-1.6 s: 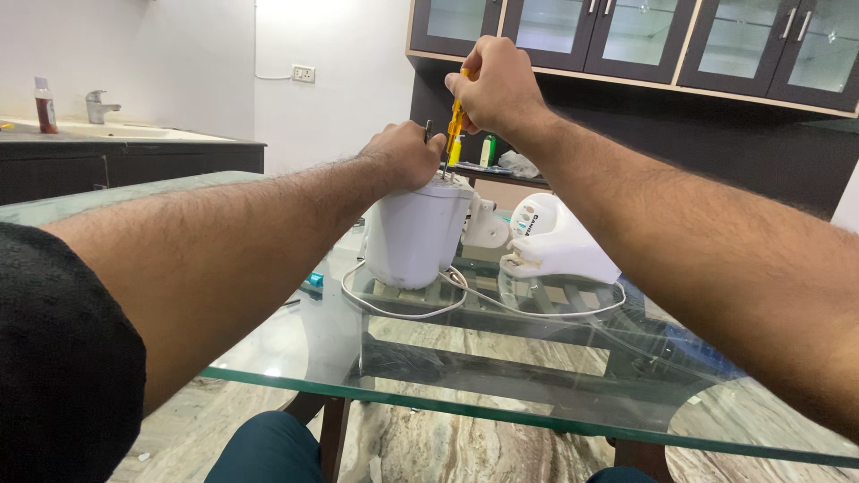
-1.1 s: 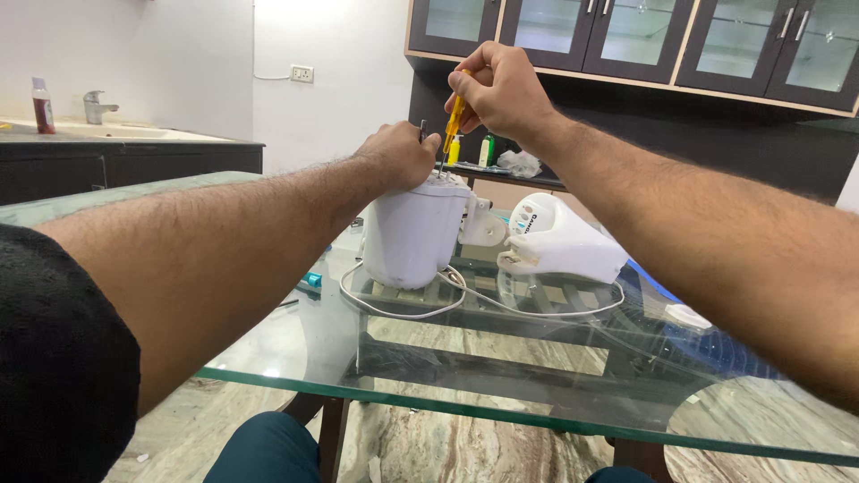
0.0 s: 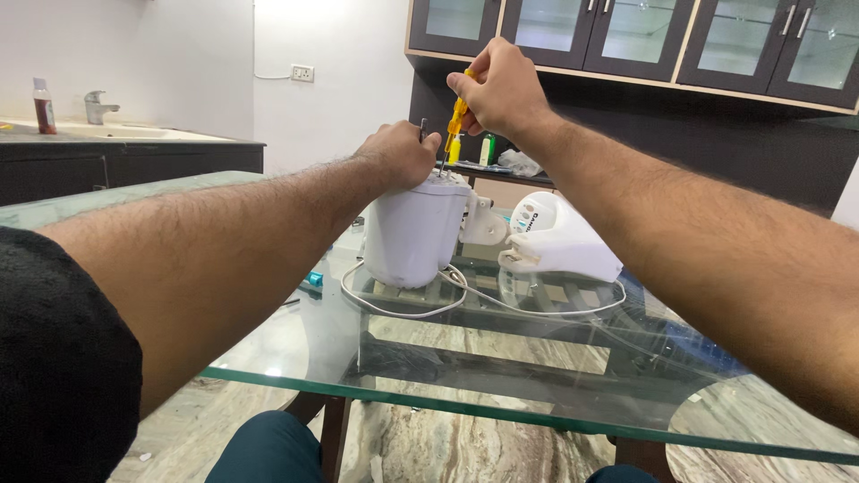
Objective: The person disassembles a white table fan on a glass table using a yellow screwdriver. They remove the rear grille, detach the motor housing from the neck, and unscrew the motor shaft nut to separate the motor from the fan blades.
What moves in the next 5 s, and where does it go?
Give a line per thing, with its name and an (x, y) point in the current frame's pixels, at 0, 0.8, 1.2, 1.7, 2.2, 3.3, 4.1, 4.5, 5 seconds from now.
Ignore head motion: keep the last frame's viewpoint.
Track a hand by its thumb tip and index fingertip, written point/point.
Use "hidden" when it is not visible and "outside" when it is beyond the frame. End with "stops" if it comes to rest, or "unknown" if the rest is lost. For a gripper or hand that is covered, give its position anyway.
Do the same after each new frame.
yellow screwdriver: (456, 118) (458, 119) (456, 119) (458, 118) (458, 121) (461, 133) (466, 135) (464, 135) (452, 123)
left hand: (434, 137)/(413, 151) (435, 137)/(418, 158) (435, 138)/(415, 153) (435, 137)/(416, 155) (434, 137)/(414, 153) (442, 142)/(421, 155) (441, 141)/(423, 164) (451, 141)/(434, 168) (443, 140)/(430, 161)
right hand: (456, 74)/(477, 73) (465, 73)/(472, 79) (460, 74)/(468, 92) (451, 76)/(488, 82) (455, 84)/(474, 97) (456, 123)/(494, 131) (460, 123)/(486, 128) (463, 130)/(480, 118) (440, 99)/(459, 92)

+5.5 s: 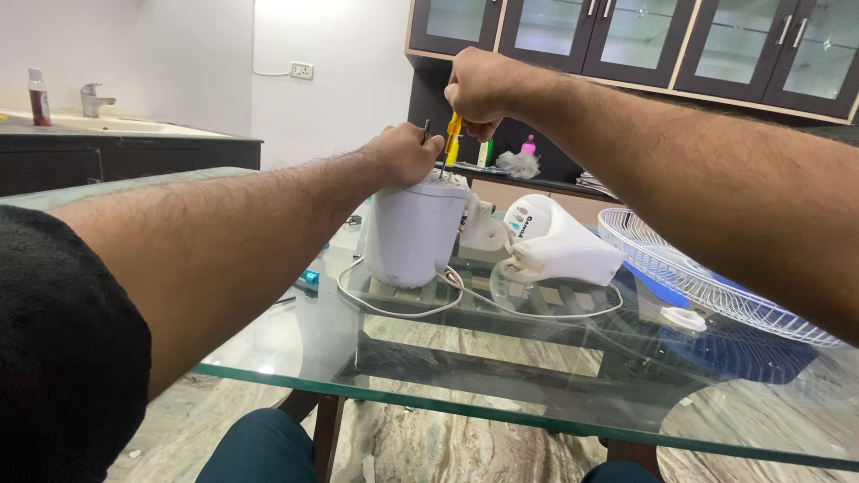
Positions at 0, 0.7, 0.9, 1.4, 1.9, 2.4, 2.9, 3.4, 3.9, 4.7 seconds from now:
right hand: (446, 87)/(463, 107) (457, 95)/(455, 83) (443, 94)/(460, 72) (452, 91)/(470, 76) (440, 79)/(457, 76) (446, 82)/(454, 84) (447, 86)/(463, 86) (454, 85)/(455, 87) (458, 79)/(459, 72) (444, 76)/(452, 78)

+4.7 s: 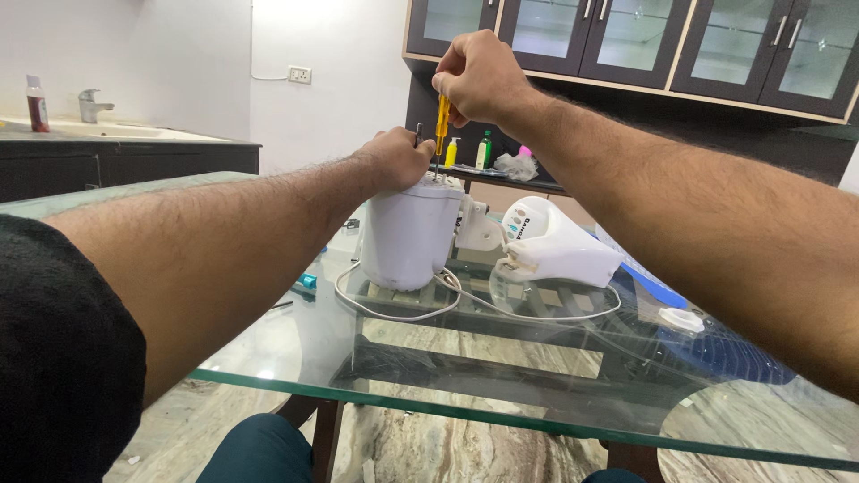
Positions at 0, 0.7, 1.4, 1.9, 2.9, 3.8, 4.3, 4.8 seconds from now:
right hand: (439, 77)/(447, 79) (429, 81)/(443, 70) (461, 83)/(466, 75) (432, 85)/(451, 72) (440, 81)/(449, 74) (440, 79)/(450, 68) (460, 80)/(464, 73) (453, 81)/(453, 73)

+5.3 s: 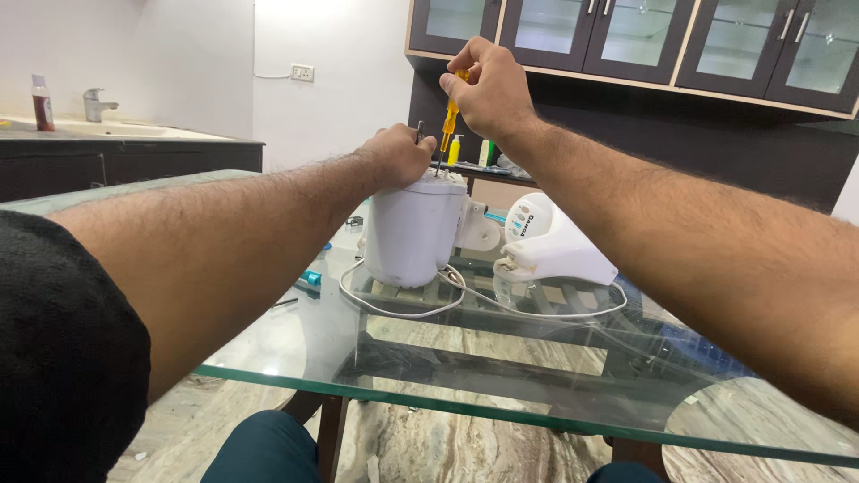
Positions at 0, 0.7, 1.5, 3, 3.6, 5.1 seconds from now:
right hand: (446, 79)/(455, 72) (459, 79)/(466, 68) (445, 82)/(457, 69) (452, 84)/(453, 74) (455, 70)/(449, 74) (466, 72)/(465, 69)

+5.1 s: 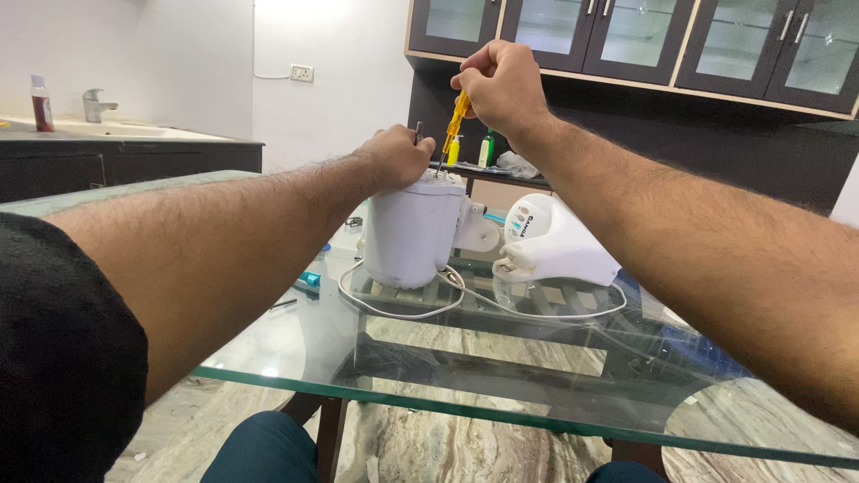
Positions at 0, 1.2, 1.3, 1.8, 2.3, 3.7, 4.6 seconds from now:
right hand: (467, 73)/(466, 69) (450, 74)/(454, 67) (446, 70)/(451, 64) (462, 62)/(449, 69) (454, 69)/(453, 76) stops

